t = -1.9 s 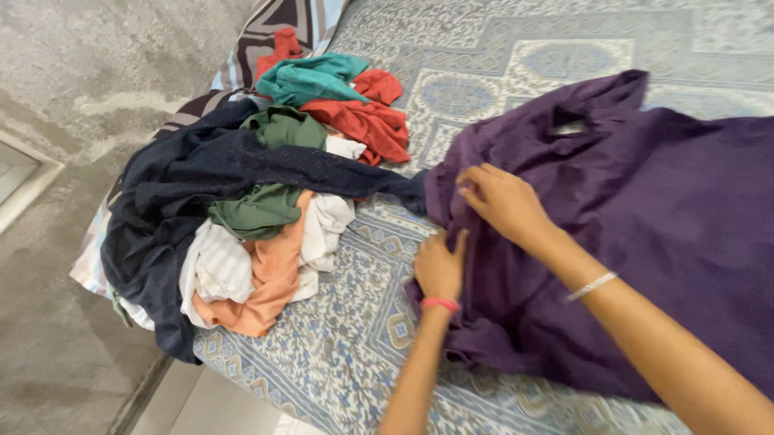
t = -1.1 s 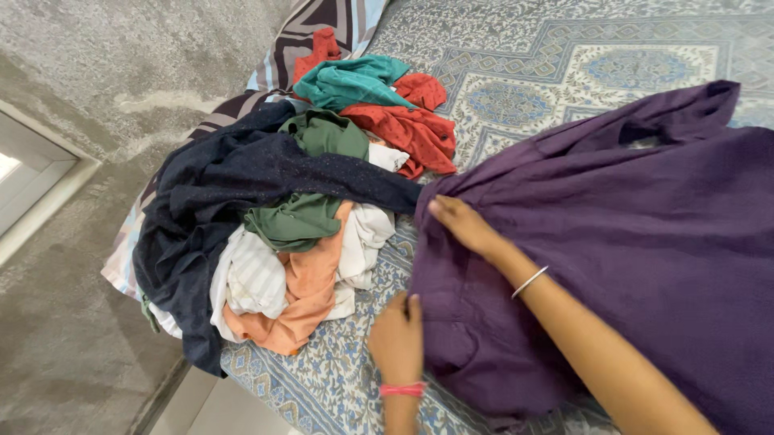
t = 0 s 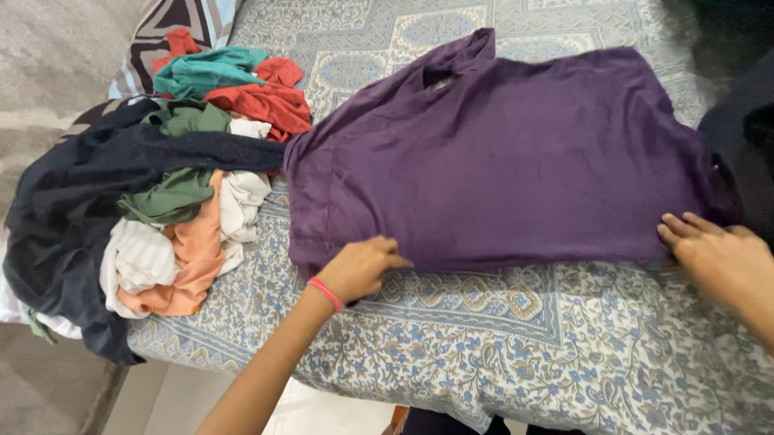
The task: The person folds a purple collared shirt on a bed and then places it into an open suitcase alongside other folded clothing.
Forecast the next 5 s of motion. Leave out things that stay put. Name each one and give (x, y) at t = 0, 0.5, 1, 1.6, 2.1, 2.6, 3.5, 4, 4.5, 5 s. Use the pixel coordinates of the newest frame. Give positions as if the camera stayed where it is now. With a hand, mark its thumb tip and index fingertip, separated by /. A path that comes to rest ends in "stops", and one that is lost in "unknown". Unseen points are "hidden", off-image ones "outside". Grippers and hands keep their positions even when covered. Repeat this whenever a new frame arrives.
purple collared shirt: (508, 169) (502, 184) (497, 196) (485, 189) (487, 214) (478, 198) (470, 202) (460, 202) (457, 210) (462, 204)
left hand: (381, 271)/(407, 261) (414, 152)/(416, 149) (425, 107)/(429, 101) (455, 88)/(450, 87) (509, 140)/(515, 143) (556, 65)/(554, 68) (628, 144)/(630, 136) (613, 161)/(602, 169) (598, 161)/(605, 164) (606, 140)/(620, 145)
right hand: (694, 263)/(661, 224) (574, 144)/(573, 131) (590, 83)/(592, 70) (610, 89)/(623, 84) (570, 160)/(551, 129) (642, 104)/(663, 105) (669, 123)/(670, 107) (594, 187)/(581, 166) (643, 145)/(681, 122) (679, 145)/(694, 103)

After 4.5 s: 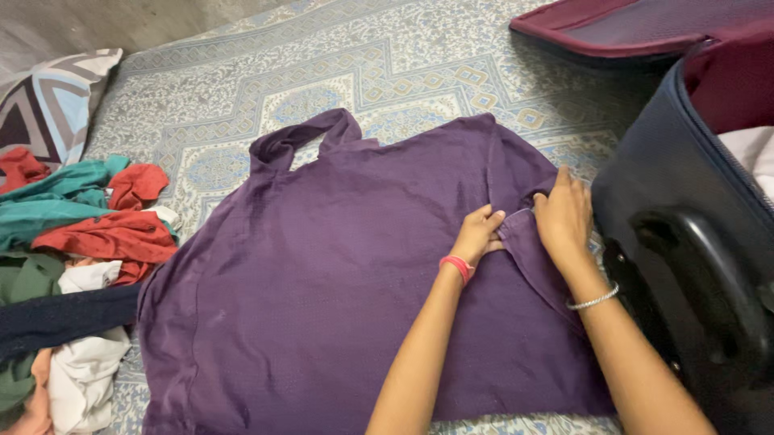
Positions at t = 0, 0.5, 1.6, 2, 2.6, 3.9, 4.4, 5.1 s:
purple collared shirt: (375, 290) (376, 286) (378, 282) (377, 284) (400, 277) (387, 261) (400, 262) (414, 272)
left hand: (502, 212)/(510, 211) (503, 191)/(519, 189) (518, 197)/(525, 189) (540, 193)/(529, 160) (411, 173)/(401, 153) (205, 206)/(205, 210) (304, 216)/(291, 194) (381, 208)/(367, 183)
right hand: (538, 193)/(568, 164) (570, 198)/(571, 154) (558, 233)/(572, 202) (559, 238)/(571, 210) (494, 120)/(503, 116) (282, 247)/(278, 213) (309, 230)/(303, 204) (392, 210)/(393, 181)

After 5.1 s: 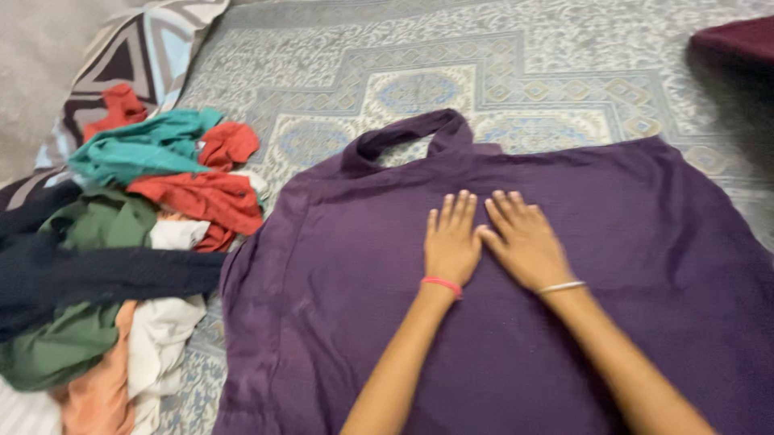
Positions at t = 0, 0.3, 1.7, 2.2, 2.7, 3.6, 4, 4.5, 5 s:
purple collared shirt: (496, 302) (491, 297) (508, 301) (495, 289) (490, 274) (507, 330) (502, 328) (495, 324) (495, 321)
left hand: (478, 224)/(468, 192) (465, 223)/(454, 194) (405, 347)/(353, 320) (412, 196)/(414, 164) (392, 168)/(395, 162) (383, 268)/(404, 246) (487, 237)/(487, 205) (496, 245)/(475, 207) (489, 248)/(473, 209)
right hand: (495, 232)/(502, 198) (653, 206)/(686, 175) (640, 324)/(694, 291) (558, 188)/(549, 154) (643, 137)/(643, 141) (683, 260)/(678, 262) (478, 222)/(493, 194) (663, 205)/(722, 176) (491, 227)/(518, 190)

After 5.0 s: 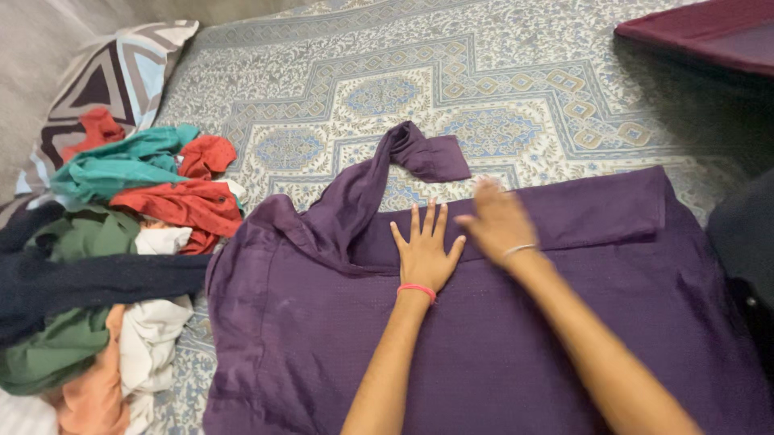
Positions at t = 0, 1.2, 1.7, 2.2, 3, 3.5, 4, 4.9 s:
purple collared shirt: (472, 308) (439, 297) (447, 302) (453, 298) (459, 294) (442, 297) stops
left hand: (460, 240)/(442, 203) (325, 274)/(320, 254) (284, 309)/(304, 290) (272, 232)/(266, 226) (250, 204)/(242, 228) (248, 227)/(245, 230) (256, 219)/(255, 210) (302, 251)/(273, 228)
right hand: (460, 219)/(483, 182) (372, 168)/(391, 141) (327, 262)/(317, 251) (312, 293)/(308, 244) (315, 287)/(311, 246) (311, 292)/(306, 247) (314, 291)/(311, 245) (334, 250)/(332, 212)

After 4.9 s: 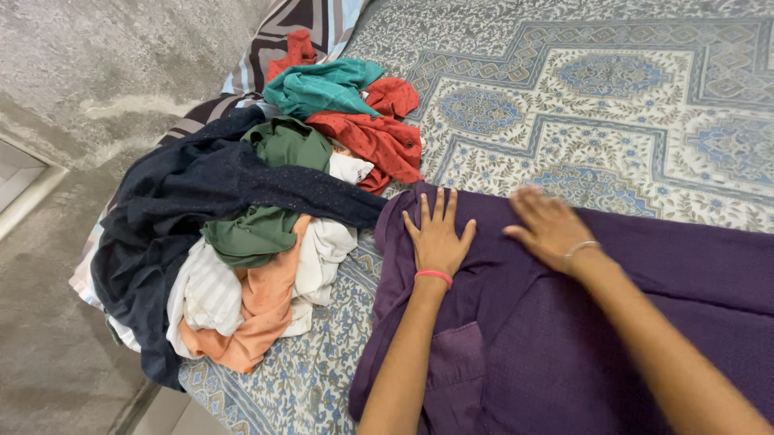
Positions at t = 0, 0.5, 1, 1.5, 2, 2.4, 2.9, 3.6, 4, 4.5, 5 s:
purple collared shirt: (617, 326) (650, 340) (640, 343) (629, 345) (648, 339) (629, 330) (643, 330) (642, 341) (637, 342) (641, 340) (634, 338)
left hand: (473, 222)/(452, 189) (473, 214)/(454, 187) (540, 239)/(529, 204) (660, 268)/(654, 227) (514, 233)/(510, 212) (427, 269)/(437, 253) (442, 244)/(439, 247) (484, 236)/(482, 230) (476, 212)/(477, 210) (448, 201)/(445, 200) (531, 236)/(534, 228)
right hand: (507, 232)/(514, 192) (531, 242)/(543, 206) (729, 266)/(754, 227) outside outside (448, 350)/(455, 303) outside outside outside (537, 316)/(545, 286) (553, 255)/(555, 236)

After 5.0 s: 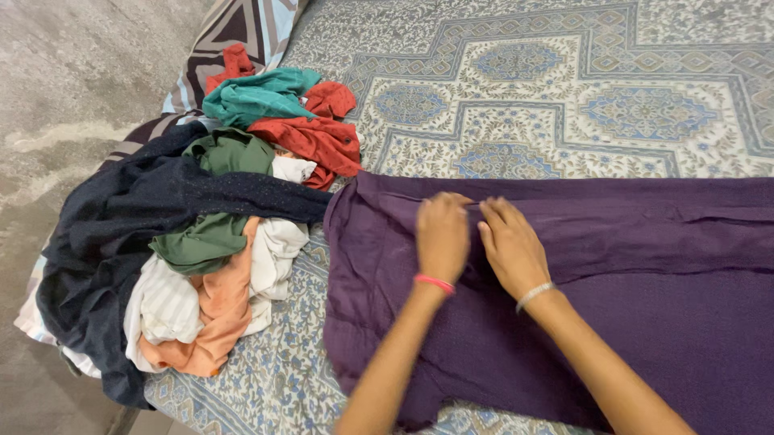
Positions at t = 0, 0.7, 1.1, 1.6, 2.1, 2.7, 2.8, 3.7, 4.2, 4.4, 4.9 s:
purple collared shirt: (556, 290) (582, 303) (570, 298) (601, 288) (587, 318) (581, 279) (576, 271) (563, 256) stops
left hand: (463, 213)/(465, 205) (560, 249)/(542, 211) (543, 251)/(526, 217) (548, 314)/(537, 269) (520, 423)/(534, 395) (486, 276)/(479, 268) (484, 265)/(477, 257) (612, 320)/(620, 276) (612, 320)/(617, 275) (611, 321)/(617, 277) (603, 315)/(607, 272)
right hand: (481, 227)/(482, 210) (632, 249)/(653, 205) (723, 250)/(750, 209) (673, 321)/(693, 268) outside/(714, 397) outside outside outside outside outside (606, 313)/(642, 264)

